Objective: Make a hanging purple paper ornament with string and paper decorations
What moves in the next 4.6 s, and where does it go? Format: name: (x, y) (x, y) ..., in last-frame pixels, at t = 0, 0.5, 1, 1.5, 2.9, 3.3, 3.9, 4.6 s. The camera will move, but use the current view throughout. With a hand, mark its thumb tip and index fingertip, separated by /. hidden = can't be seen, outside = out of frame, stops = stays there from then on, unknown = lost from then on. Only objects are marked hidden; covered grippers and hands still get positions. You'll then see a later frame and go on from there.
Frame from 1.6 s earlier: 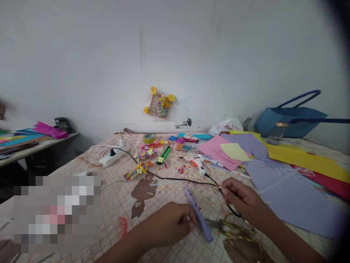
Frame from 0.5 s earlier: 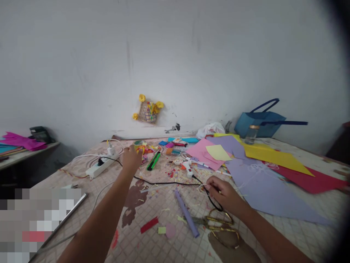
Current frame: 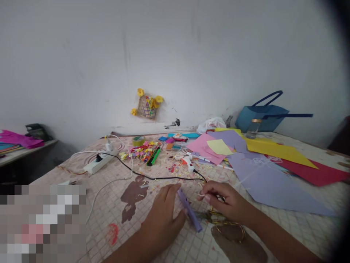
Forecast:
white string: (202, 194) (194, 218) (194, 224) (188, 204) (178, 193) (177, 190) (181, 194) (172, 210)
left hand: (181, 214)/(182, 191) (189, 222)/(187, 225) (190, 226)/(187, 235) (171, 212)/(160, 232) (144, 195)/(143, 204) (139, 194)/(136, 200) (149, 201)/(158, 195) (175, 208)/(174, 205)
right hand: (205, 199)/(201, 201) (199, 222)/(193, 222) (203, 225)/(197, 227) (206, 194)/(204, 200) (211, 186)/(214, 192) (212, 186)/(214, 192) (210, 187)/(206, 190) (172, 227)/(175, 234)

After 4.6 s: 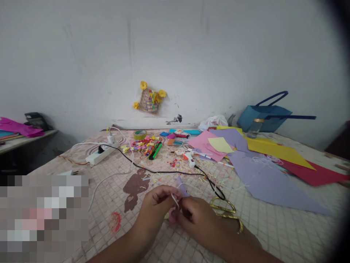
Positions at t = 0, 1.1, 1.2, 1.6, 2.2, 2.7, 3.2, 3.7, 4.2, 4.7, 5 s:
white string: (176, 200) (175, 182) (176, 180) (176, 179) (176, 175) (171, 172) (173, 172) (173, 172) (174, 177) stops
left hand: (179, 198)/(178, 196) (149, 183)/(149, 185) (149, 183)/(148, 186) (153, 179)/(149, 183) (154, 171)/(151, 176) (148, 169)/(145, 171) (146, 166)/(143, 170) (145, 165)/(143, 168) (145, 170)/(139, 176) (148, 168)/(141, 177) (149, 168)/(144, 173)
right hand: (175, 215)/(178, 222) (203, 185)/(199, 186) (204, 183)/(200, 184) (202, 180)/(197, 179) (200, 173)/(195, 171) (191, 172)/(186, 173) (198, 174)/(196, 177) (196, 175)/(198, 182) (197, 178)/(198, 187) (199, 178)/(200, 185) (200, 177)/(200, 181)

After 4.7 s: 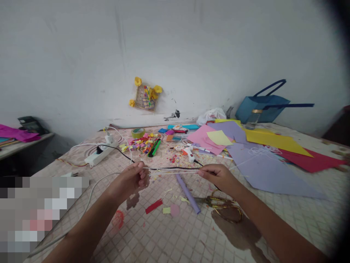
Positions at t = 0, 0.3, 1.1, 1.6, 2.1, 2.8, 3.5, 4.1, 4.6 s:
white string: (174, 171) (174, 171) (177, 175) (178, 177) (174, 177) (163, 188) (166, 183) (170, 175) (172, 171)
left hand: (146, 166)/(140, 175) (147, 165)/(142, 170) (152, 176)/(148, 186) (154, 184)/(152, 193) (146, 177)/(144, 182) (161, 180)/(160, 190) (151, 172)/(148, 183) (147, 169)/(140, 176) (147, 167)/(139, 174)
right hand: (199, 172)/(199, 178) (199, 171)/(199, 175) (202, 169)/(204, 174) (203, 168)/(204, 173) (204, 167)/(206, 172) (161, 203)/(164, 200) (181, 184)/(185, 193) (195, 177)/(192, 182) (201, 171)/(200, 175)

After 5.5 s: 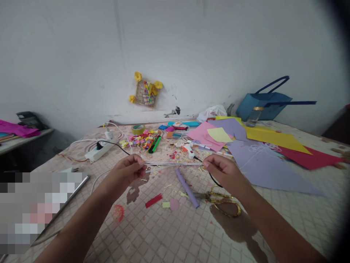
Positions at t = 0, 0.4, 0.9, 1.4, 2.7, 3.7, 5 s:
white string: (175, 165) (174, 165) (173, 167) (172, 167) (165, 178) (163, 177) (162, 170)
left hand: (146, 162)/(141, 166) (146, 164)/(141, 168) (148, 166)/(142, 169) (146, 166)/(149, 162) (150, 167)/(147, 166) (150, 167)/(149, 166) (143, 162)/(140, 163)
right hand: (204, 163)/(205, 169) (202, 163)/(202, 169) (200, 167)/(200, 171) (198, 171)/(196, 176) (189, 177)/(185, 174) (175, 190)/(175, 194) (182, 182)/(183, 188)

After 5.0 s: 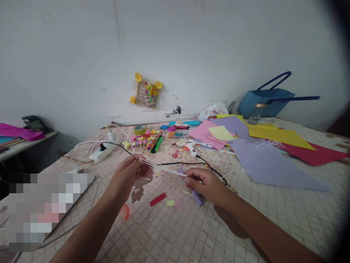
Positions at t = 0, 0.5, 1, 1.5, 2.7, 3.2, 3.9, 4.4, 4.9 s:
white string: (166, 169) (167, 170) (178, 185) (179, 186) (175, 185) (170, 181) (164, 181) (168, 185) (169, 186)
gold-handled scissors: (232, 190) (232, 190) (232, 190) (232, 190) (222, 201) (255, 217) (177, 220) (171, 213) (173, 212)
left hand: (147, 162)/(144, 163) (147, 162)/(145, 162) (164, 180)/(169, 167) (176, 189)/(182, 188) (168, 188)/(171, 192) (167, 182)/(165, 191) (165, 180)/(162, 187) (170, 186)/(167, 191) (170, 187)/(166, 193)
right hand: (186, 180)/(187, 187) (187, 178)/(189, 188) (189, 178)/(190, 187) (182, 188)/(181, 198) (235, 207)/(225, 198) (264, 229)/(258, 224) (183, 252)/(182, 242) (175, 231)/(173, 223) (173, 220)/(178, 230)

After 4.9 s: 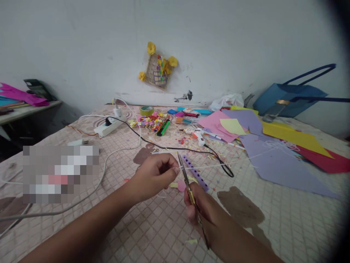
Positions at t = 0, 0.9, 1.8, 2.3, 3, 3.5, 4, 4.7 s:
white string: (179, 169) (177, 168) (178, 168) (177, 167) (176, 165) (179, 174) stops
left hand: (181, 170)/(175, 175) (180, 170)/(175, 174) (180, 171)/(174, 176) (179, 172)/(173, 175) (176, 169)/(172, 174) (175, 177)/(173, 182) stops
right hand: (182, 202)/(184, 211) (182, 204)/(186, 209) (179, 208)/(185, 214) (183, 205)/(186, 213) (182, 209)/(186, 214) stops

